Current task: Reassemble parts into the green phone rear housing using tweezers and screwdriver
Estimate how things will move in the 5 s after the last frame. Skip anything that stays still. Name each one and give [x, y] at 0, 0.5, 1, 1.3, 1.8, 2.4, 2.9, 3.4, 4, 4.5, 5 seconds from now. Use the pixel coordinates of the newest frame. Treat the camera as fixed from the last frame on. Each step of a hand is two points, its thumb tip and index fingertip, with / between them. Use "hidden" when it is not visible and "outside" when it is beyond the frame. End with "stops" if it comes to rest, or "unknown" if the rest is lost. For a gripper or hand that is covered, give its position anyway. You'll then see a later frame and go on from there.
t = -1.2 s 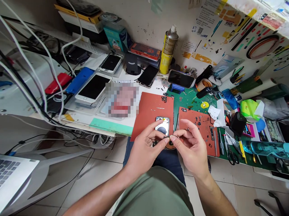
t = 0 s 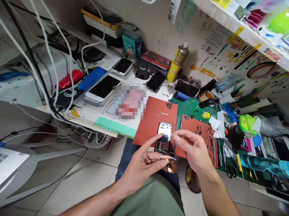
black and copper wireless charging coil with flex cable: [170, 165] [174, 168] [171, 162] [170, 158] [172, 159] [172, 155] [171, 151] stops
left hand: [167, 159]/[162, 135] [172, 163]/[169, 140] [173, 157]/[166, 136] [173, 152]/[164, 132] [174, 154]/[166, 133] [172, 149]/[163, 133] [171, 146]/[166, 134] [171, 147]/[165, 132] [170, 146]/[164, 130] stops
right hand: [176, 137]/[173, 137] [173, 137]/[172, 142] [179, 139]/[178, 140] [180, 152]/[179, 141] [178, 152]/[182, 138] [178, 149]/[185, 137] [182, 153]/[180, 156] [175, 149]/[171, 152] [176, 147]/[170, 149] [175, 145]/[172, 148] [173, 143]/[179, 132]

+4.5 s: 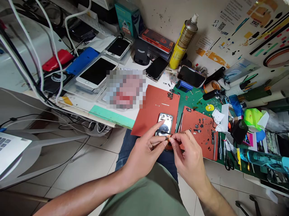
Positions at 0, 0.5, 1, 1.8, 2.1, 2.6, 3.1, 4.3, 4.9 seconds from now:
black and copper wireless charging coil with flex cable: [169, 144] [170, 145] [170, 145] [169, 143] [169, 142] [160, 139] [160, 129] [184, 150] [188, 155]
left hand: [169, 139]/[163, 121] [171, 141]/[163, 120] [171, 136]/[163, 118] [171, 136]/[162, 117] [163, 140]/[174, 130] [160, 167]/[177, 166] [133, 132]/[139, 122] [160, 139]/[151, 125] [165, 134]/[160, 121]
right hand: [174, 139]/[170, 141] [172, 137]/[179, 124] [178, 139]/[182, 127] [176, 136]/[180, 126] [185, 131]/[175, 134] [169, 140]/[166, 137] [166, 129]/[165, 128] [188, 154]/[188, 148] [192, 159]/[191, 152]

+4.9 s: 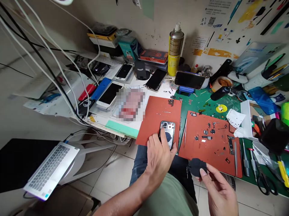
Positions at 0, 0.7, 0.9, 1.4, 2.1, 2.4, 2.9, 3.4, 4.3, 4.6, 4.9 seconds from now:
phone rear housing: [167, 136] [159, 137] stops
black and copper wireless charging coil with flex cable: [197, 167] [189, 167] [179, 159] [164, 147] [173, 157] [187, 165] [197, 162] [196, 162] [201, 161] [200, 158] [199, 152]
left hand: [170, 142]/[161, 129] [152, 146]/[158, 125] [153, 146]/[161, 125] [155, 144]/[160, 131] [172, 153]/[178, 152] [183, 161]/[191, 164] [188, 158]/[197, 163] [186, 158]/[197, 162] [193, 159]/[199, 154] [204, 168]/[201, 165] [205, 163]/[197, 159]
right hand: [201, 172]/[202, 164] [194, 170]/[194, 164] [183, 160]/[183, 155] [165, 143]/[168, 135] [172, 156]/[173, 143] [187, 168]/[188, 156] [219, 153]/[213, 150] [219, 152]/[213, 150] [210, 174]/[207, 170] [204, 172]/[204, 166] [199, 171]/[199, 164]

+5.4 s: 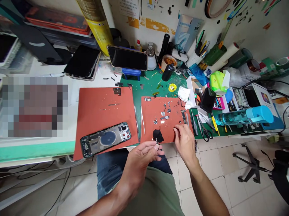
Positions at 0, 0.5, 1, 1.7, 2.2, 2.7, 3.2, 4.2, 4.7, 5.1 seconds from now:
left hand: [161, 144]/[158, 144] [162, 147]/[156, 145] [163, 147]/[161, 146] [166, 147]/[163, 149] [165, 148]/[164, 150] [165, 148]/[164, 149] [166, 146]/[164, 148] stops
right hand: [178, 128]/[173, 128] [170, 144]/[167, 148] [166, 146]/[164, 148] [167, 146]/[165, 147] [169, 148]/[165, 148] [170, 149]/[166, 149] [169, 147]/[165, 148] [168, 149]/[163, 147] stops

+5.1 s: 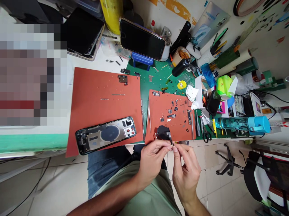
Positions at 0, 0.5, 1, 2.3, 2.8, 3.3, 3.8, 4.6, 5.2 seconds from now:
black and copper wireless charging coil with flex cable: [163, 133] [164, 133] [164, 135] [159, 142] [119, 155] [114, 150] [122, 140] [119, 134] [107, 138]
left hand: [172, 146]/[170, 147] [174, 147]/[171, 148] [175, 149]/[172, 149] [153, 149]/[153, 137] [128, 162]/[126, 140] [118, 156]/[117, 135] [102, 150]/[100, 134] [99, 130]/[99, 112] [98, 131]/[96, 113]
right hand: [177, 151]/[172, 146] [178, 148]/[172, 147] [178, 148]/[173, 147] [174, 145]/[170, 147] [133, 152]/[131, 155] [126, 142]/[132, 127] [125, 136]/[140, 118] [120, 128]/[138, 114] [109, 130]/[126, 114]

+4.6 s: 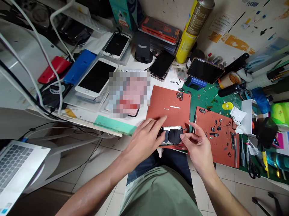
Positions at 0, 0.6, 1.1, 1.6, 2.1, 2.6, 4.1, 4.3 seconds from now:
black and copper wireless charging coil with flex cable: [174, 137] [167, 137] [168, 137] [167, 137] [168, 137] [167, 137] [169, 134] [169, 134]
left hand: [163, 130]/[166, 117] [163, 131]/[166, 118] [163, 131]/[167, 119] [163, 131]/[167, 118] [162, 131]/[167, 118] [163, 130]/[167, 119] [169, 128]/[171, 130] [168, 128]/[171, 129]
right hand: [181, 133]/[187, 124] [171, 132]/[177, 122] [173, 133]/[176, 123] [172, 132]/[176, 123] [172, 132]/[176, 124] [171, 132]/[176, 123] [184, 132]/[175, 128] [184, 133]/[175, 128]

